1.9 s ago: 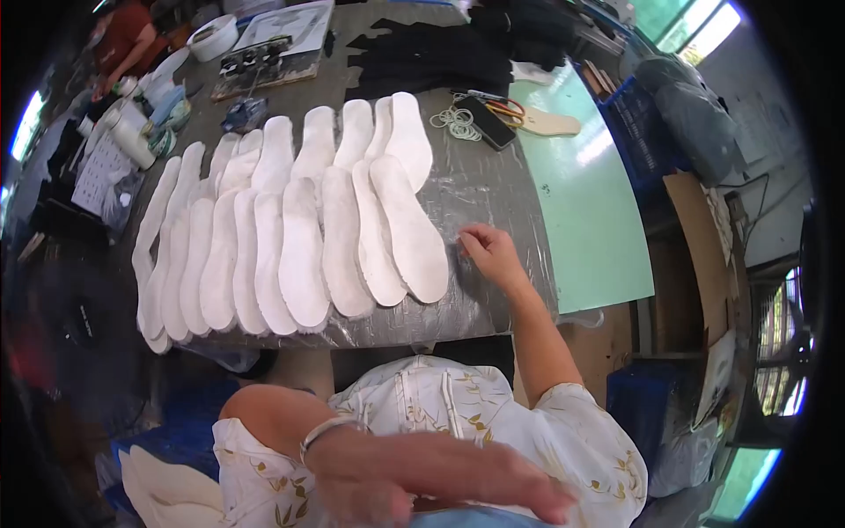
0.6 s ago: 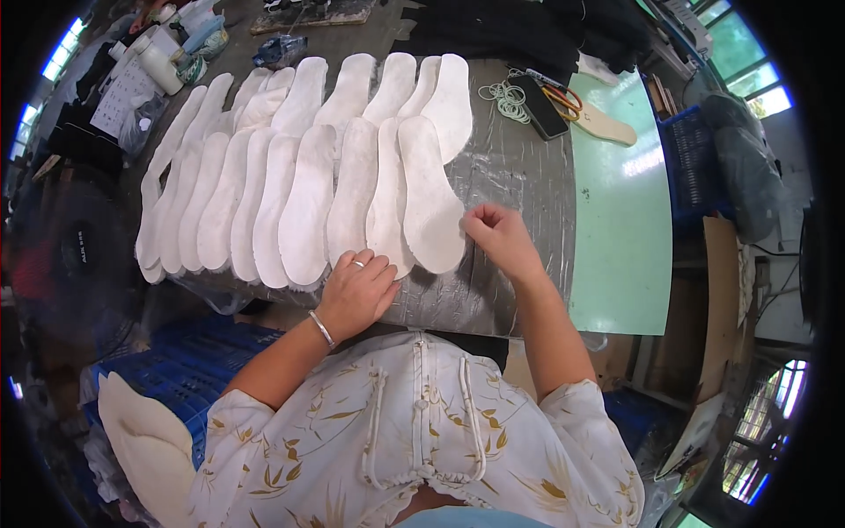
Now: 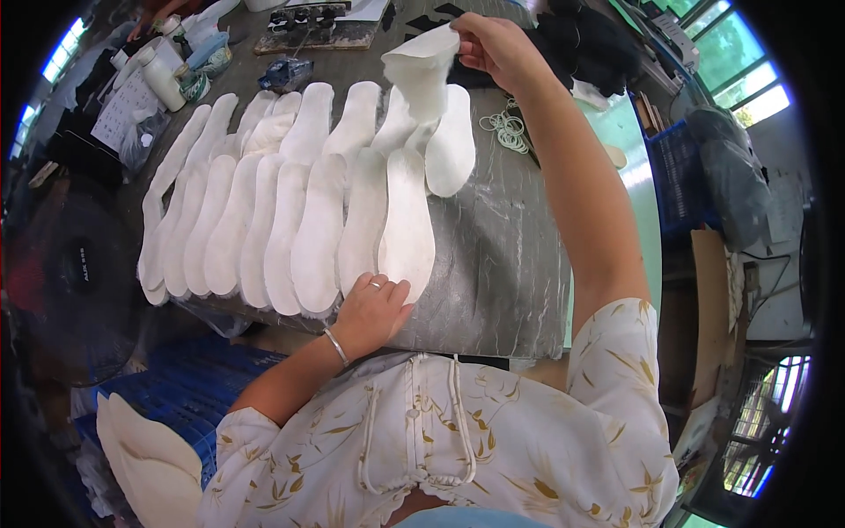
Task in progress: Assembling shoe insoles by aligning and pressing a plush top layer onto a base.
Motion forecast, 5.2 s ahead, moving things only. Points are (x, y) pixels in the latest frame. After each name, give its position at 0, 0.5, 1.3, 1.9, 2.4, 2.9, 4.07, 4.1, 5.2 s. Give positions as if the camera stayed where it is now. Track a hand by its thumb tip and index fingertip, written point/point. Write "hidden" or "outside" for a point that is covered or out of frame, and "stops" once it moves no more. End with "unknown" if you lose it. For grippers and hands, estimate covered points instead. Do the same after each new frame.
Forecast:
white plush insole layer: (422, 73) (514, 268) (501, 297) (512, 280) stops
beige insole base marked 5T: hidden hidden hidden (156, 475) (157, 482) (143, 497) (572, 374) (574, 367) (526, 302)
left hand: (408, 309)/(403, 292) (396, 302)/(401, 291) (436, 323)/(449, 313) (299, 355)/(291, 348) (200, 476)/(180, 481) (132, 499)/(128, 497) (575, 311)/(592, 312) (582, 307)/(598, 308) (394, 297)/(390, 282)
right hand: (452, 23)/(448, 33) (574, 254)/(572, 254) (567, 279)/(562, 278) (608, 235)/(605, 229) (564, 186)/(553, 181) (565, 202)/(557, 198) (594, 330)/(602, 312) (599, 323)/(604, 310) (566, 327)/(563, 320)

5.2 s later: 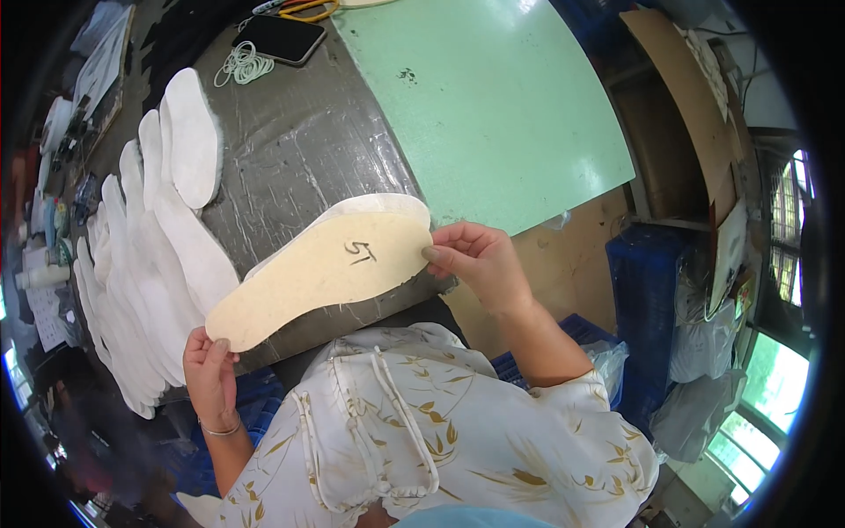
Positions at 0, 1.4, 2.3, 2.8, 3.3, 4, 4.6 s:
white plush insole layer: (354, 206) (354, 206) (354, 206) (354, 206) (354, 206) (319, 225) (290, 243)
beige insole base marked 5T: (323, 273) (336, 252) (334, 252) (307, 245) (302, 251) (301, 252) (254, 268)
left hand: (220, 339)/(214, 326) (221, 321)/(221, 322) (236, 330)/(234, 334) (254, 338)/(247, 334) (262, 310)/(262, 310) (264, 301)/(268, 304) (254, 293)/(254, 291)
right hand: (432, 250)/(427, 240) (424, 229)/(421, 234) (426, 222)/(425, 230) (435, 229)/(423, 214) (439, 225)/(431, 213) (440, 222)/(431, 210) (278, 255)/(258, 235)

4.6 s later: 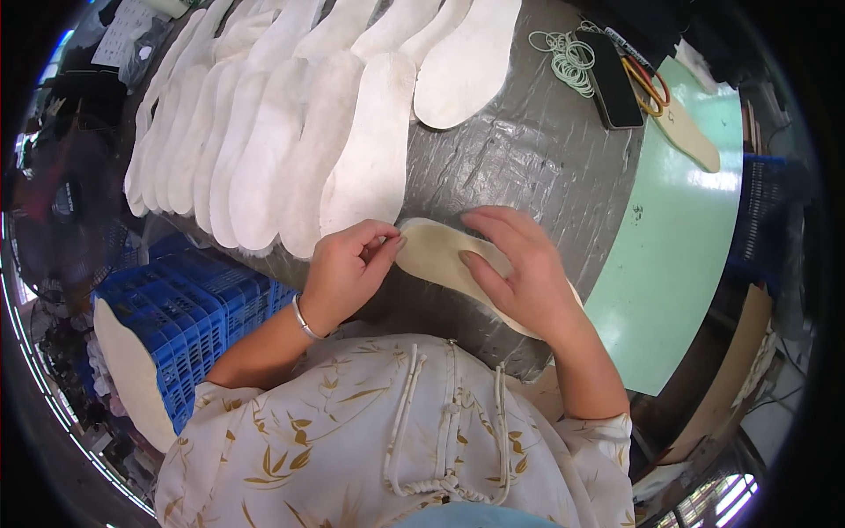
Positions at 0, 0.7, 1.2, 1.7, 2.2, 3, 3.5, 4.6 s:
white plush insole layer: (462, 235) (444, 246) (483, 260) (471, 251) (454, 252) (517, 202) (513, 255) (546, 293)
beige insole base marked 5T: (469, 268) (492, 288) (513, 322) (498, 324) (449, 308) (492, 254) (507, 280) (545, 309)
left hand: (395, 243)/(394, 239) (421, 281)/(427, 256) (448, 306)/(456, 287) (453, 326)/(450, 285) (396, 293)/(396, 264) (314, 170)/(325, 121) (417, 241)/(427, 187) (526, 314)/(550, 298)
right hand: (472, 257)/(473, 222) (480, 259)/(470, 248) (516, 294)/(513, 278) (502, 294)/(504, 277) (481, 339)/(509, 301) (554, 319)/(568, 253) (579, 335)/(591, 321) (567, 324)/(572, 315)

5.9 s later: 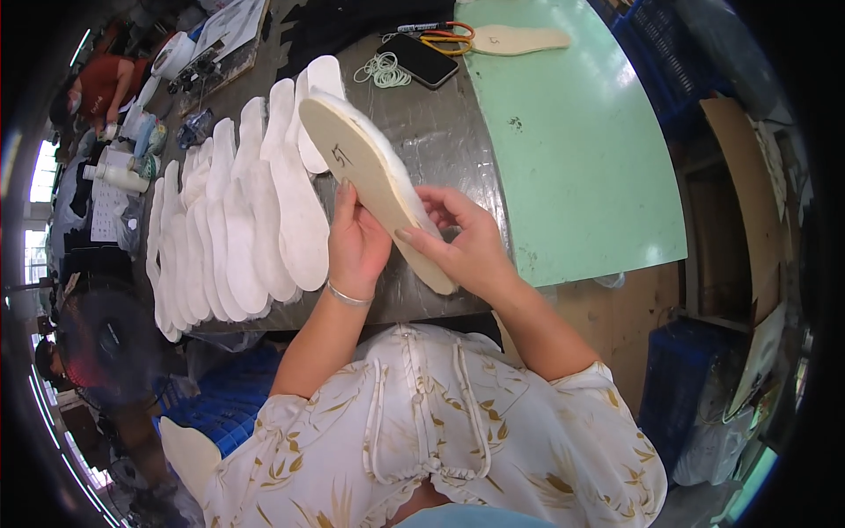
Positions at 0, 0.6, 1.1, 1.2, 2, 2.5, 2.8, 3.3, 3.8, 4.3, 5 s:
white plush insole layer: (393, 165) (370, 155) (387, 184) (394, 187) (399, 195) (406, 248) (414, 248) (417, 248) (426, 250) (418, 250) (416, 249)
beige insole base marked 5T: (374, 189) (354, 172) (384, 196) (391, 198) (382, 192) (403, 237) (413, 236) (416, 236) (424, 240) (414, 240) (412, 238)
left hand: (344, 184)/(362, 167) (326, 177)/(341, 159) (325, 189)/(308, 145) (350, 207)/(313, 146) (386, 231)/(400, 175) (386, 273)/(420, 226) (390, 268)/(421, 231) (409, 268)/(420, 222) (412, 253)/(419, 239) (404, 258)/(409, 235) (400, 254)/(406, 232)
right hand: (403, 236)/(414, 192) (402, 228)/(402, 214) (475, 238)/(475, 223) (485, 235)/(485, 220) (430, 257)/(427, 223) (446, 234)/(426, 218) (453, 242)/(440, 228) (448, 235)/(444, 226) (456, 244)/(449, 227) (470, 235)/(467, 221) (458, 230)/(459, 217)

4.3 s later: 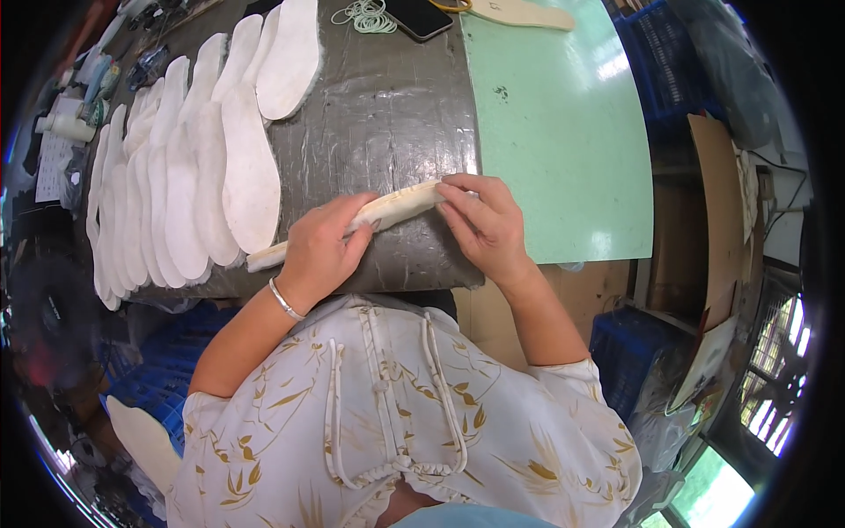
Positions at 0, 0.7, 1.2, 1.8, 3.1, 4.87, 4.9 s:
white plush insole layer: (383, 218) (380, 217) (383, 212) (381, 219) (404, 225) (383, 232) (381, 231)
beige insole base marked 5T: (379, 206) (377, 203) (385, 186) (392, 190) (401, 211) (395, 215) (393, 215)
left hand: (365, 225)/(374, 199) (361, 221)/(370, 195) (376, 206)/(376, 190) (371, 212)/(380, 192) (385, 224)/(398, 205) (332, 240)/(332, 211) (331, 238)/(333, 214)
right hand: (443, 207)/(443, 191) (429, 200)/(433, 185) (413, 224)/(410, 216) (425, 218)/(413, 201) (432, 213)/(437, 208) (493, 215)/(483, 201) (493, 215)/(483, 201)

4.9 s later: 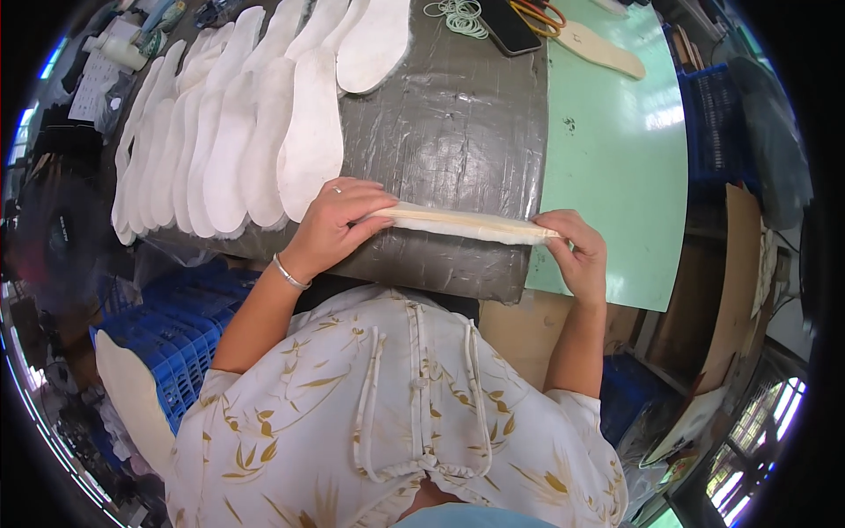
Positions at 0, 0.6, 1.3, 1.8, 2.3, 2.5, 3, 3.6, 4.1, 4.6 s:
white plush insole layer: (452, 231) (464, 117) (515, 126) (595, 178) (607, 153) (613, 140) (609, 151) stops
beige insole base marked 5T: (452, 216) (481, 179) (515, 136) hidden hidden hidden hidden hidden hidden hidden
white plush insole layer: (310, 135) (310, 135) (310, 135) (310, 135) (310, 135) (310, 135) (310, 135) (310, 73) (291, 36) (286, 31)
left hand: (384, 224)/(392, 200) (418, 150)/(427, 157) (468, 145)/(490, 144) (471, 209)/(476, 194) (419, 211)/(425, 183) (349, 199)/(347, 177) (271, 223)/(267, 210) (292, 222)/(287, 206) (285, 215)/(282, 201) (361, 117)/(355, 99)
right hand: (543, 239)/(538, 224) (590, 160)/(577, 135) (497, 210)/(495, 189) (618, 228)/(616, 219) (649, 198)/(663, 201) (588, 149)/(600, 137) (328, 233)/(325, 225) (300, 34)/(312, 29) outside outside

